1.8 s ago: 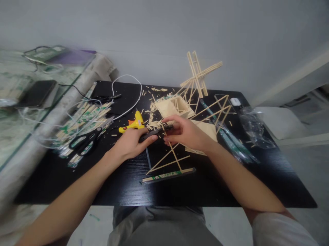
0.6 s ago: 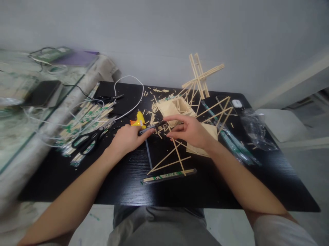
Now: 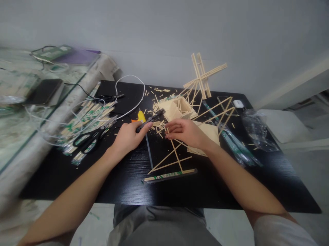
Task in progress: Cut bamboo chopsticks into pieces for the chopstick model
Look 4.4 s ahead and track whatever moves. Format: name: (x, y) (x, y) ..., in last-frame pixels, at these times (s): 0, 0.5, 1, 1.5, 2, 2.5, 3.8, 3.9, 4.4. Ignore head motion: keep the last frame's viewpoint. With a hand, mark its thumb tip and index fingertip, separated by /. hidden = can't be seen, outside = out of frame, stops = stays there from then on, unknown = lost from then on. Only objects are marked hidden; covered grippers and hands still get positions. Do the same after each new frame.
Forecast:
black cutting shears: (152, 119) (162, 131) (173, 156) (156, 132) (152, 125) (153, 124) (159, 128) stops
bamboo chopstick: (175, 150) (187, 150) (199, 151) (189, 154) (184, 153) (179, 151) stops
bamboo chopstick: (165, 159) (165, 159) (163, 159) (152, 153) (153, 147) (156, 144) (167, 126) (167, 126) (167, 131)
left hand: (151, 123)/(143, 135) (164, 144)/(154, 147) (163, 159)/(160, 160) (154, 153)/(151, 153) (157, 144)/(153, 145) (159, 141)/(154, 143) (155, 135)/(155, 129) (155, 136)/(155, 131) (156, 136)/(155, 133)
right hand: (166, 137)/(165, 128) (171, 130)/(172, 125) (182, 129)/(180, 126) (170, 142)/(168, 140) (163, 150)/(161, 147) (165, 130)/(163, 127) (165, 125)/(168, 135) (165, 125)/(169, 136) (165, 126)/(167, 129)

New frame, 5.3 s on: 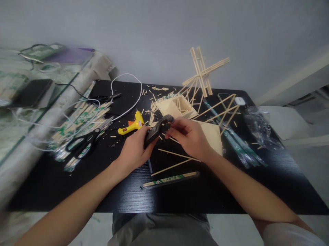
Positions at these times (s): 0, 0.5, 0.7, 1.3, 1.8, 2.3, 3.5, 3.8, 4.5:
left hand: (155, 138)/(153, 136) (155, 137)/(153, 135) (155, 137)/(153, 134) (155, 137)/(154, 134) (154, 138)/(150, 140) (152, 138)/(150, 138) stops
right hand: (164, 128)/(166, 131) (164, 128)/(166, 130) (163, 128)/(166, 131) (162, 129)/(166, 132) (161, 129)/(166, 133) (164, 129)/(169, 138) (168, 129)/(167, 140) (166, 127)/(165, 137) (167, 128)/(167, 139)

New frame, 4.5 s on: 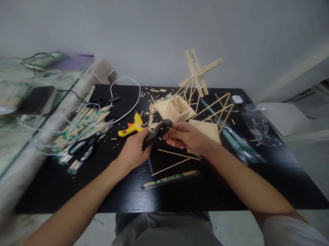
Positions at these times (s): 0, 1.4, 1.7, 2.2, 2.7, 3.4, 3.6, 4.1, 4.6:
black cutting shears: (157, 132) (158, 138) (161, 144) (160, 141) (152, 127) (142, 120) (120, 111) (115, 110) (140, 111)
bamboo chopstick: hidden (176, 122) (178, 124) (181, 127) (180, 108) (166, 123) (161, 119) (153, 139) (159, 142)
bamboo chopstick: hidden hidden hidden hidden (178, 142) (178, 142) (178, 142) (175, 140) (163, 144)
left hand: (150, 141)/(151, 141) (164, 151)/(163, 157) (163, 158)/(161, 165) (161, 155)/(159, 161) (156, 139)/(155, 147) (153, 129)/(154, 137) (142, 124)/(139, 124) (139, 119)/(135, 124) (154, 124)/(150, 126)
right hand: (164, 128)/(165, 139) (164, 137)/(167, 129) (169, 142)/(172, 139) (169, 139)/(171, 135) (180, 107)/(175, 119) (181, 105)/(188, 105) (178, 110)/(187, 111) (177, 140)/(174, 139) (157, 143)/(157, 138)

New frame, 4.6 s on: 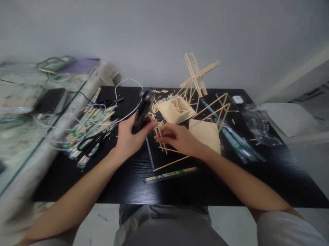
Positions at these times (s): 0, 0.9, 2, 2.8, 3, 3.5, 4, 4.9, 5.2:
black cutting shears: (142, 111) (153, 110) (150, 113) (147, 124) (150, 127) (151, 127) (151, 126) (157, 132) (157, 131)
bamboo chopstick: (159, 139) (160, 138) (161, 138) (161, 139) (161, 140) (161, 139) (161, 140) (175, 151) (174, 150)
bamboo chopstick: (163, 140) (162, 138) (162, 138) (163, 139) (162, 140) (162, 139) (162, 140) (180, 146) (180, 146)
left hand: (155, 122)/(151, 124) (162, 126)/(160, 124) (161, 127)/(159, 127) (132, 134)/(139, 116) (133, 135)/(142, 119) (131, 137)/(137, 129) (126, 134)/(134, 126) (156, 136)/(148, 142) (155, 135)/(148, 142)
right hand: (158, 140)/(158, 136) (158, 137)/(159, 139) (157, 137)/(157, 138) (155, 135)/(156, 139) (156, 135)/(155, 137) (156, 135)/(155, 137) (156, 135)/(155, 139) (171, 140)/(172, 139) (168, 147)/(160, 131)

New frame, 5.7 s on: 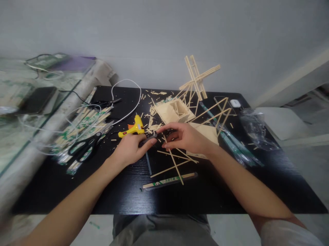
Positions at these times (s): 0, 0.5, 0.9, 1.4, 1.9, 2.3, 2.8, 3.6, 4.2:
black cutting shears: (154, 136) (147, 127) (151, 129) (157, 140) (162, 152) (161, 147) (151, 132) (134, 122) (137, 125)
bamboo chopstick: (173, 159) (178, 154) (173, 151) (168, 154) (169, 158) stops
chopstick pack in green-printed wrapper: (169, 181) (169, 181) (169, 181) (169, 181) (169, 182) (167, 183) (174, 126) (154, 128) hidden
left hand: (156, 139)/(144, 149) (149, 131)/(141, 140) (153, 135)/(148, 141) (156, 153)/(150, 154) (156, 158)/(151, 160) (158, 154)/(151, 158) (159, 147)/(152, 146) (148, 132)/(146, 133) (148, 132)/(146, 135)
right hand: (163, 147)/(157, 133) (169, 141)/(166, 127) (164, 143)/(160, 136) (174, 156)/(172, 156) (186, 173)/(185, 173) (188, 176)/(189, 179) (175, 124)/(176, 120) (158, 132)/(155, 132) (165, 147)/(161, 145)

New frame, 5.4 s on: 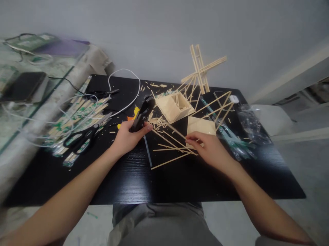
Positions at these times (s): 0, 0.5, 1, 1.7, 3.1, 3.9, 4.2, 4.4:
black cutting shears: (142, 114) (157, 141) (154, 128) (153, 122) stops
bamboo chopstick: (178, 132) (227, 128) (195, 94) (164, 121) (164, 123) stops
bamboo chopstick: (167, 140) (170, 147) (170, 151) stops
left hand: (152, 127)/(149, 129) (153, 146)/(149, 147) (151, 134)/(144, 138) (148, 129)/(149, 123) (147, 131)/(146, 133) (152, 130)/(147, 133) stops
right hand: (186, 140)/(185, 141) (211, 126)/(208, 122) (188, 102)/(180, 89) (162, 121)/(162, 128) (160, 121)/(161, 126) (162, 121)/(163, 131) stops

